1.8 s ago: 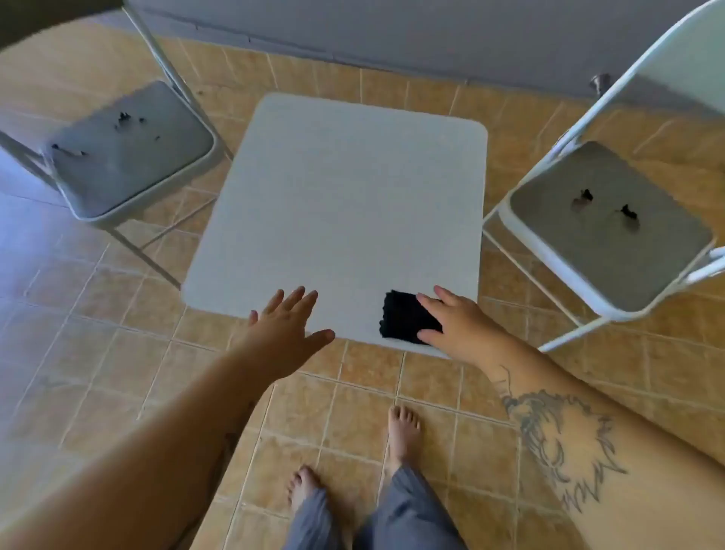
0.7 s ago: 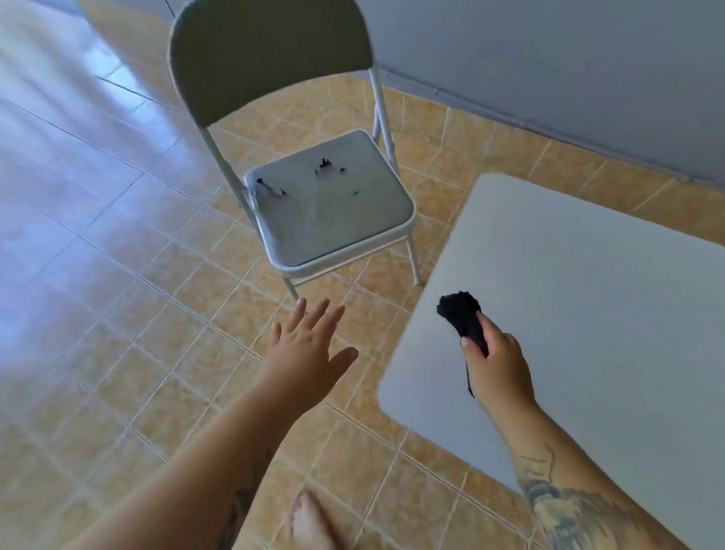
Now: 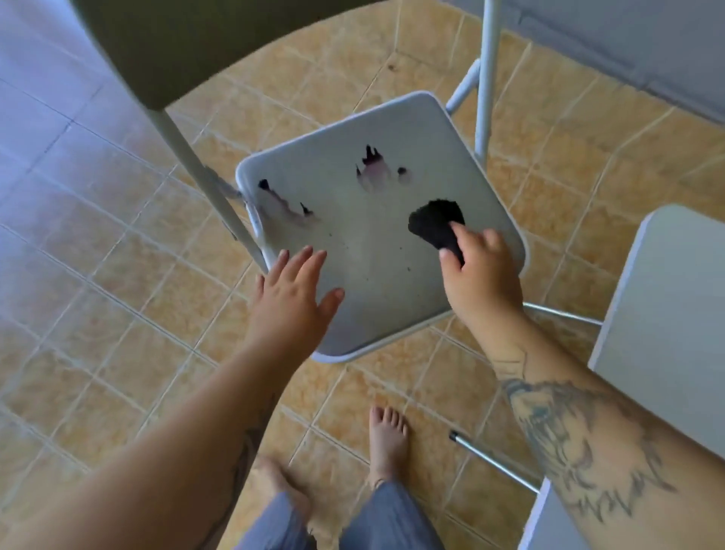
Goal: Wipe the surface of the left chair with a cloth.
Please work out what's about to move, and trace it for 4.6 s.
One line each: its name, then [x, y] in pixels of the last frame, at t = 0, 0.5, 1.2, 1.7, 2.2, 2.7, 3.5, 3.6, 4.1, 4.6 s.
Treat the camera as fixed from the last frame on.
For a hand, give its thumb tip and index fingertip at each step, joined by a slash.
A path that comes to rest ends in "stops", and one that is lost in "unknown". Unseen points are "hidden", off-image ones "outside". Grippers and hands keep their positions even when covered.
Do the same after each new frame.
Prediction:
black cloth: [439, 226] [460, 175] [378, 102] [266, 208] [426, 218] [391, 288] [256, 216] [256, 214] [331, 166] [365, 312]
left hand: [338, 283]/[318, 244] [334, 266]/[308, 230] [335, 266]/[311, 233] [261, 291]/[250, 272] [285, 276]/[278, 257] [292, 270]/[291, 250] stops
right hand: [447, 245]/[456, 217] [460, 192]/[473, 170] [376, 120]/[381, 110] [280, 212]/[260, 207] [437, 232]/[422, 216] [423, 303]/[387, 285] [263, 224]/[245, 226] [257, 218]/[241, 220] [339, 169]/[339, 159] [380, 335]/[356, 318]

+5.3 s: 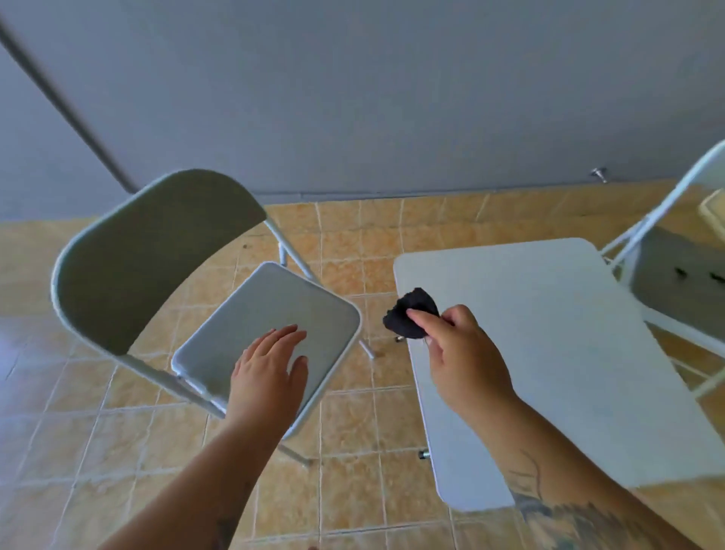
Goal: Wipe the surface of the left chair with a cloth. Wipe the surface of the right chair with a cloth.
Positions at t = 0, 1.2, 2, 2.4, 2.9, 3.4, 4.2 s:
black cloth: [411, 314] outside [710, 264] [715, 262] [709, 258] outside [700, 268]
left hand: [301, 357]/[301, 336] outside [661, 287]/[642, 275] stops
right hand: [430, 338]/[409, 310] outside [718, 272]/[706, 262] [718, 269]/[710, 263] [724, 267]/[708, 258] outside [710, 273]/[700, 265]

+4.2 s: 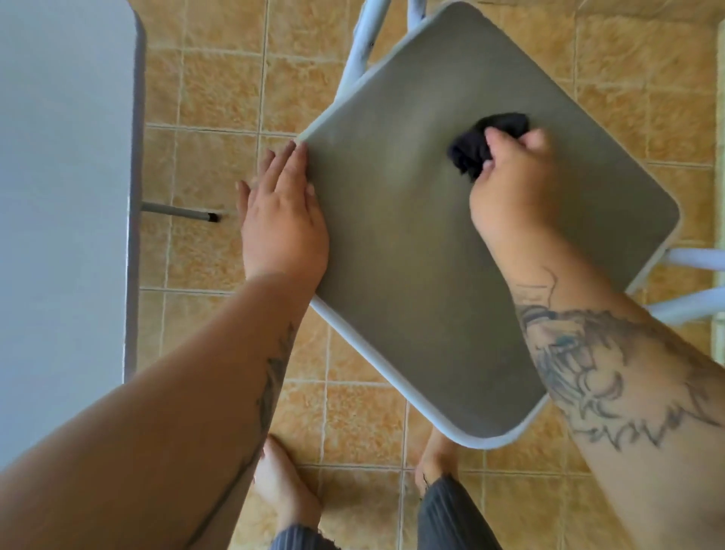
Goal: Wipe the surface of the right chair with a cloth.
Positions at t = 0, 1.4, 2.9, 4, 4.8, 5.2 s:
black cloth: [485, 142] [445, 254] [438, 306] [321, 132] [392, 368] [150, 340]
left hand: [300, 184]/[292, 142] [382, 246]/[364, 198] [306, 256]/[255, 218] [345, 289]/[239, 224] [257, 385]/[287, 390] outside/[19, 451]
right hand: [492, 158]/[495, 132] [472, 286]/[452, 249] [433, 331]/[419, 290] [332, 150]/[320, 115] [399, 409]/[343, 404] [148, 390]/[79, 361]

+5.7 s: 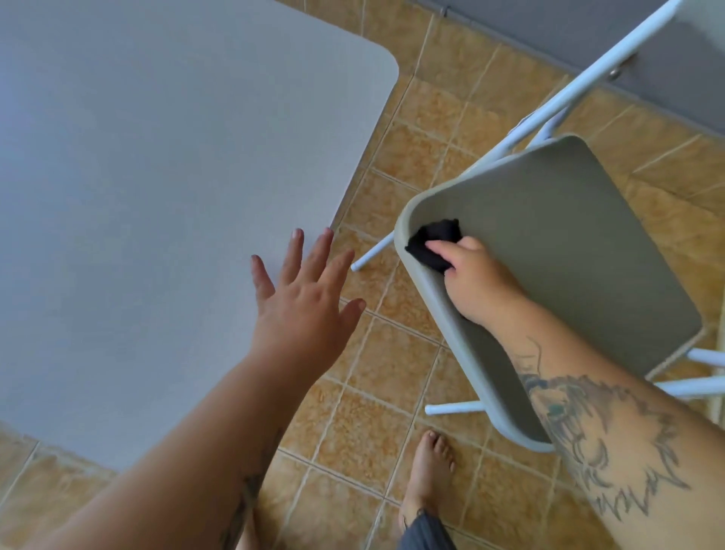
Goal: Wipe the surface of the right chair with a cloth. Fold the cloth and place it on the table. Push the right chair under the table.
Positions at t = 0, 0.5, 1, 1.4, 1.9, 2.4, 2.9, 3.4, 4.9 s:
black cloth: [434, 245] [519, 404] [230, 290] [188, 340] [165, 387] [159, 391] [164, 397] stops
left hand: [363, 294]/[346, 240] [338, 297]/[325, 243] [204, 264]/[241, 266] [136, 345]/[141, 319] [112, 381]/[123, 350] [113, 354]/[89, 332] [94, 379]/[66, 330] [128, 401]/[93, 334] outside
right hand: [454, 262]/[428, 236] [523, 411]/[499, 376] [234, 330]/[235, 288] [210, 358]/[207, 347] [191, 377]/[182, 375] [177, 380]/[197, 377] [168, 433]/[180, 370] [207, 457]/[212, 372] outside

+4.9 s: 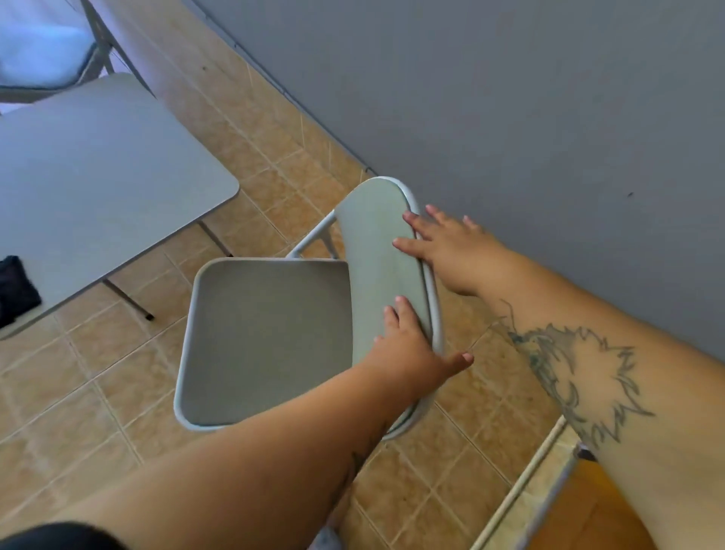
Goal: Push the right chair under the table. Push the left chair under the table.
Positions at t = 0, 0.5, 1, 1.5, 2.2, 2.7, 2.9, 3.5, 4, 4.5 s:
gray folding chair: [292, 338] [239, 330] [152, 326] [158, 312] outside stops
left hand: [471, 354]/[397, 294] [312, 410]/[299, 331] outside/[53, 404] outside unknown
right hand: [433, 254]/[396, 236] [329, 322]/[315, 283] [168, 343]/[145, 346] [59, 374]/[64, 322] outside outside outside outside outside outside

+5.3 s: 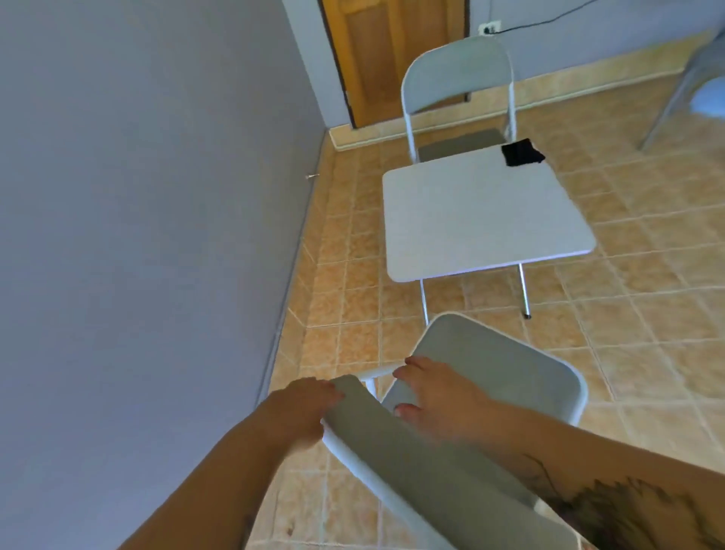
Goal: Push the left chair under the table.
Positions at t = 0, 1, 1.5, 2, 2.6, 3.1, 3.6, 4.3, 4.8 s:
gray folding chair: [481, 403] [475, 394] [484, 334] [485, 314] [483, 311] [479, 299] [480, 305] [484, 315] [484, 315]
left hand: [317, 415]/[349, 385] [385, 477]/[376, 473] [445, 382]/[451, 379] [457, 345]/[467, 338] [413, 304]/[408, 320] [414, 300]/[415, 303] [428, 282]/[413, 285] [555, 137]/[526, 144] [586, 36]/[554, 51]
right hand: [394, 406]/[394, 369] [504, 529]/[481, 493] [568, 386]/[548, 372] [568, 337]/[547, 329] [587, 296]/[605, 302] unknown

